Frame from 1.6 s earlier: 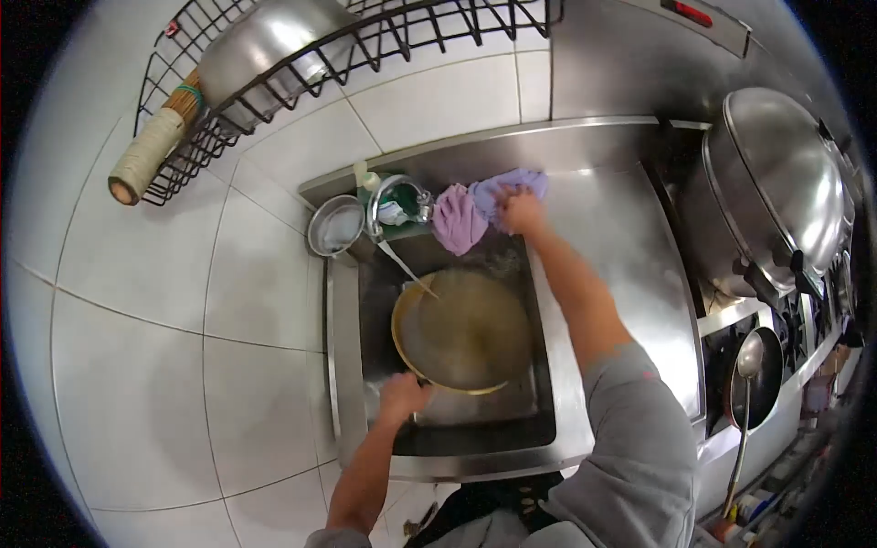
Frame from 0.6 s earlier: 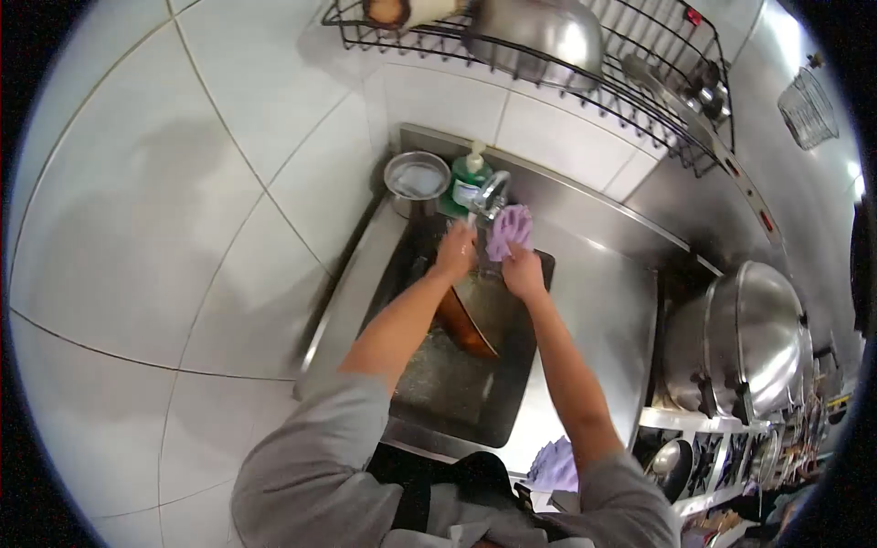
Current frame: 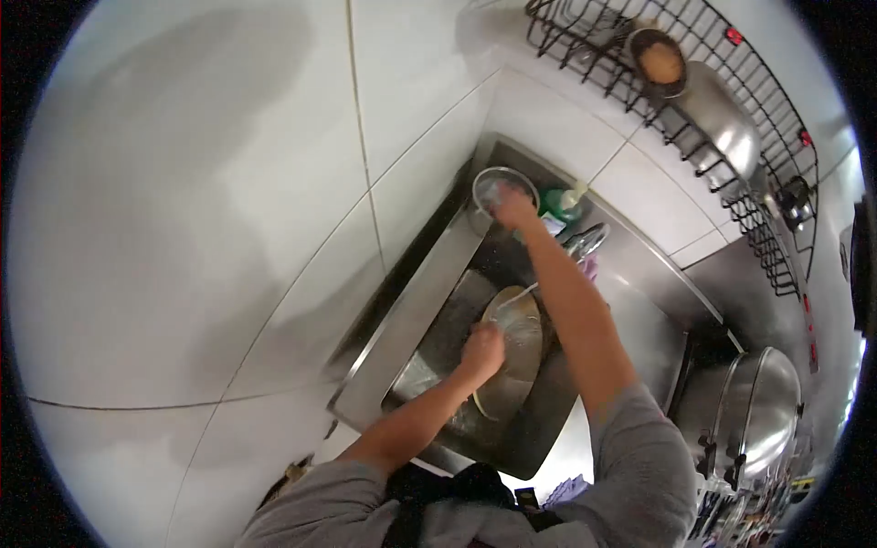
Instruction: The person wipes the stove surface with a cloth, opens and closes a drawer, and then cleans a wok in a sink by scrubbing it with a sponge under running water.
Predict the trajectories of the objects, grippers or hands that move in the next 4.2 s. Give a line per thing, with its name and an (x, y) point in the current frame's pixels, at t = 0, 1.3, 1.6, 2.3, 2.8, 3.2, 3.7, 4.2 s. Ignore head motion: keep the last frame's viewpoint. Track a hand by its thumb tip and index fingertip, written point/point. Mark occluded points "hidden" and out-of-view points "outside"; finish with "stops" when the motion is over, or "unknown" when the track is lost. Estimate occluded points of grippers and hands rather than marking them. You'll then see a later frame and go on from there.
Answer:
wok with yellow rim: (508, 353) (486, 336) stops
dark green scouring sponge: (499, 196) (473, 353) (508, 331) (498, 315) (457, 366) (501, 389) (447, 346) (532, 314)
left hand: (497, 335)/(489, 327) (444, 366)/(441, 370) (444, 366)/(442, 372) (432, 364)/(426, 367) (429, 350)/(430, 356) (434, 358)/(433, 363) stops
right hand: (499, 203)/(502, 183) (471, 358)/(466, 344) (498, 339)/(498, 322) (491, 320)/(490, 305) (448, 362)/(458, 355) (492, 384)/(497, 372) (442, 346)/(450, 334) (529, 323)/(522, 307)

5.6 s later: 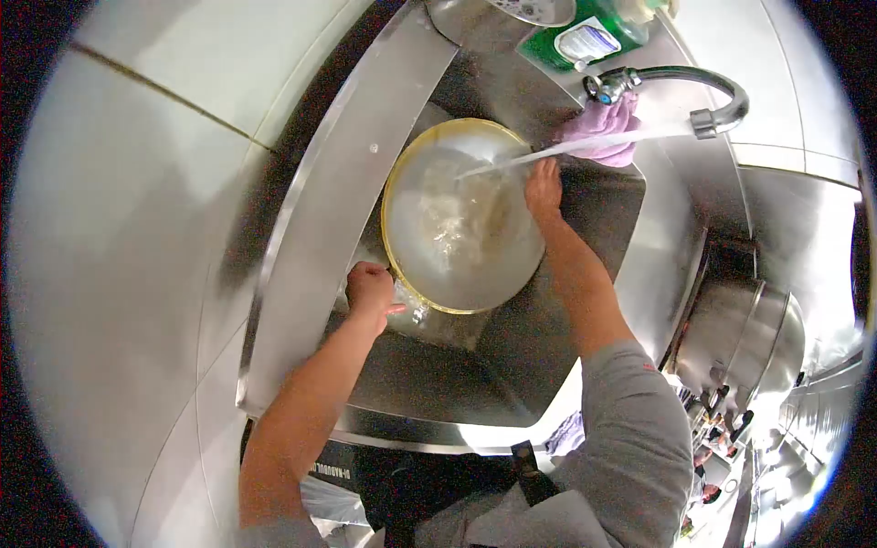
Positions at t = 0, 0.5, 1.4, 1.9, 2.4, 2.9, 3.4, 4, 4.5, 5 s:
dark green scouring sponge: (540, 173) (536, 177) (408, 181) (452, 177) (458, 167) (435, 189) (477, 239) (496, 223) (395, 276) (417, 256)
left hand: (382, 261)/(381, 259) (386, 266)/(384, 265) (388, 270)/(388, 267) (388, 276)/(387, 274) (388, 272)/(386, 269) (387, 272)/(385, 269) (388, 272)/(385, 271) (382, 274)/(381, 271) (377, 256)/(388, 271) (359, 248)/(369, 252)
right hand: (529, 180)/(534, 164) (523, 165)/(539, 161) (396, 173)/(417, 164) (446, 164)/(464, 145) (446, 201)/(449, 190) (424, 197)/(432, 177) (466, 239)/(471, 222) (484, 223)/(486, 199) (385, 273)/(391, 257) (407, 252)/(410, 235)

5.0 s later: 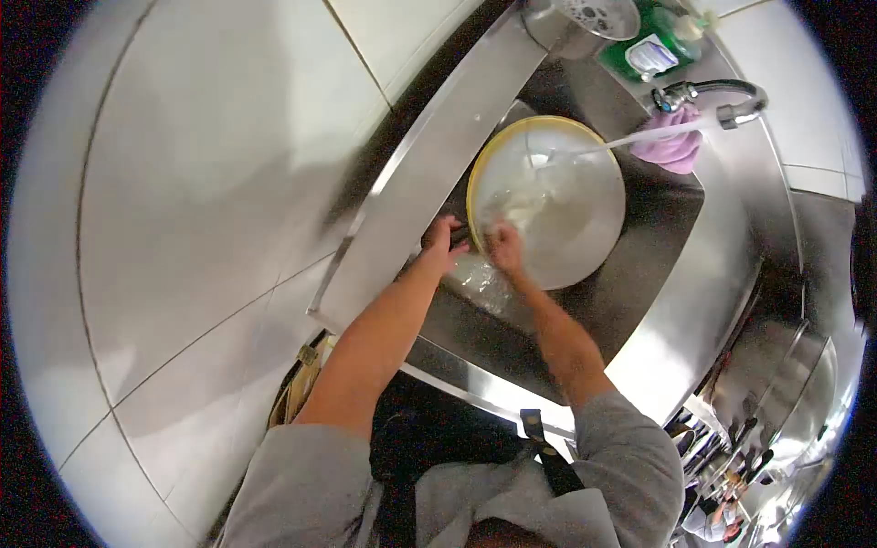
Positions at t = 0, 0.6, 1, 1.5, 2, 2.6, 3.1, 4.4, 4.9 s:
wok with yellow rim: (545, 203) (555, 206) (569, 214) (569, 214) (569, 214) (563, 219) (587, 323) (591, 236) (591, 236)
dark green scouring sponge: (495, 234) (526, 241) (558, 286) (569, 270) (579, 253) (537, 321) (542, 346) hidden (625, 53)
left hand: (447, 210)/(454, 217) (500, 217)/(497, 212) (630, 92)/(624, 89) (621, 87)/(635, 102) (680, 82)/(679, 76) (494, 278)/(488, 276) (680, 225)/(672, 194) (636, 108)/(648, 119) (657, 35)/(656, 24)
right hand: (487, 228)/(491, 215) (519, 238)/(527, 231) (570, 270)/(577, 260) (616, 85)/(614, 97) (607, 228)/(600, 233) (555, 311)/(560, 308) (568, 354)/(567, 346) (606, 102)/(608, 98) (665, 80)/(650, 78)

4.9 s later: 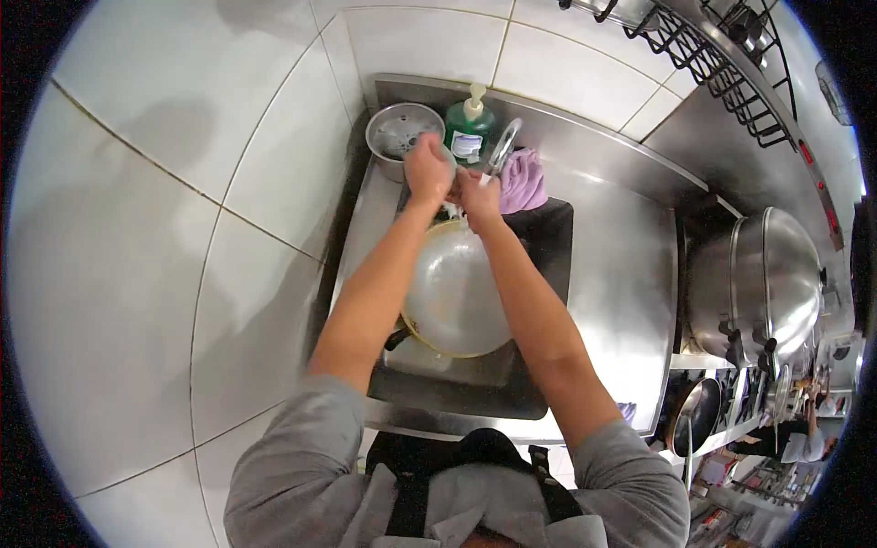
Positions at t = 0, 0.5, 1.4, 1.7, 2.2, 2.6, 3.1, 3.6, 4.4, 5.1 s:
wok with yellow rim: (459, 289) (459, 289) (472, 279) (519, 286) (502, 292) (494, 308) (489, 305) (478, 318) (473, 272) (451, 305)
pink cloth: (522, 181) (522, 181) (551, 175) stops
dark green scouring sponge: (441, 158) (405, 139) stops
left hand: (439, 142)/(436, 134) (476, 180)/(478, 177) (426, 314)/(418, 303) (497, 200)/(482, 199) (490, 192)/(487, 186) (497, 225)/(494, 218) (437, 234)/(437, 230) (414, 353)/(408, 348) (434, 368)/(425, 369) (417, 301)/(417, 304)
right hand: (461, 165)/(454, 170) (483, 204)/(486, 202) (534, 171)/(555, 153) (539, 249)/(543, 235) (517, 372)/(513, 361) (507, 404)/(509, 391) (523, 395)/(528, 386) (502, 341)/(504, 339) (486, 334)/(493, 321) (445, 203)/(440, 199)

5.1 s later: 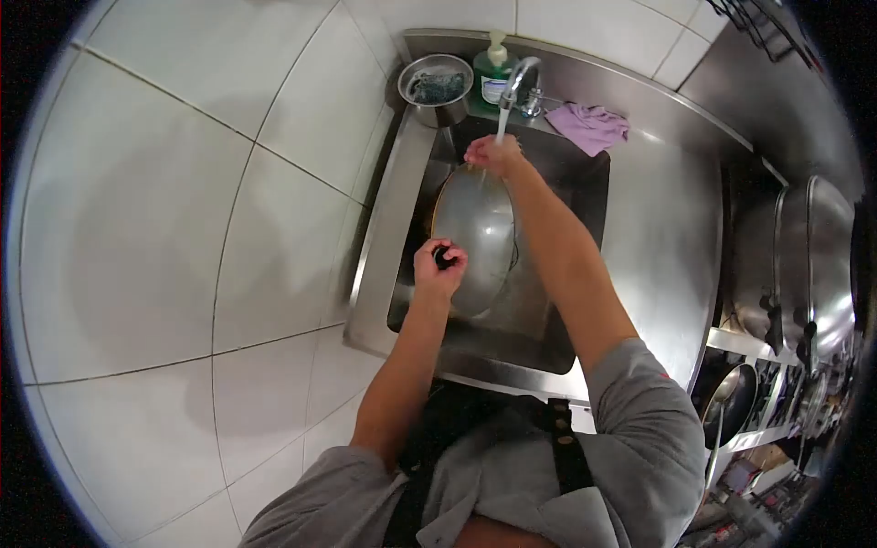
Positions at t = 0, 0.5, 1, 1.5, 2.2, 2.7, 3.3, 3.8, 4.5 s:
wok with yellow rim: (474, 240) (524, 204) (501, 237) (492, 239) (494, 236) (494, 236) (507, 239) (498, 239) (443, 241)
lavender cloth: (628, 392) (628, 392) (628, 392) (628, 392) (628, 392) (628, 392) (628, 392) (667, 334) (667, 326)
left hand: (441, 235)/(440, 237) (488, 99)/(506, 90) (457, 165)/(474, 176) (444, 268)/(441, 261) (508, 142)/(504, 138) (511, 149)/(482, 147) (498, 307)/(498, 312) (481, 302)/(479, 300) (441, 280)/(440, 284)
right hand: (476, 145)/(471, 142) (515, 110)/(513, 103) (463, 142)/(466, 148) (516, 130)/(512, 129) (522, 237)/(526, 231) (489, 140)/(473, 145) (524, 312)/(524, 302) (663, 305)/(676, 303) (523, 109)/(517, 84)

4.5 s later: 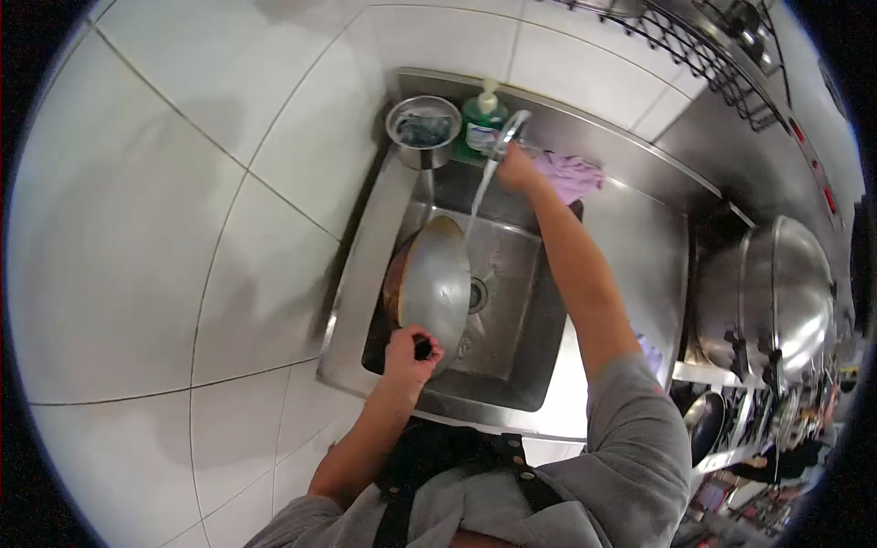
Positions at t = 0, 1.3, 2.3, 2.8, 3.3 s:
wok with yellow rim: (428, 288) (488, 317) (584, 341) (594, 337) (610, 308)
lavender cloth: (648, 355) (648, 355) (648, 355) (623, 362) (395, 394)
left hand: (421, 324)/(420, 328) (442, 329)/(439, 321) (461, 354)/(451, 344) (464, 325)/(458, 305) (489, 281)/(475, 258)
right hand: (506, 158)/(503, 134) (454, 543)/(461, 539) outside (607, 376)/(626, 362) (420, 413)/(418, 407)

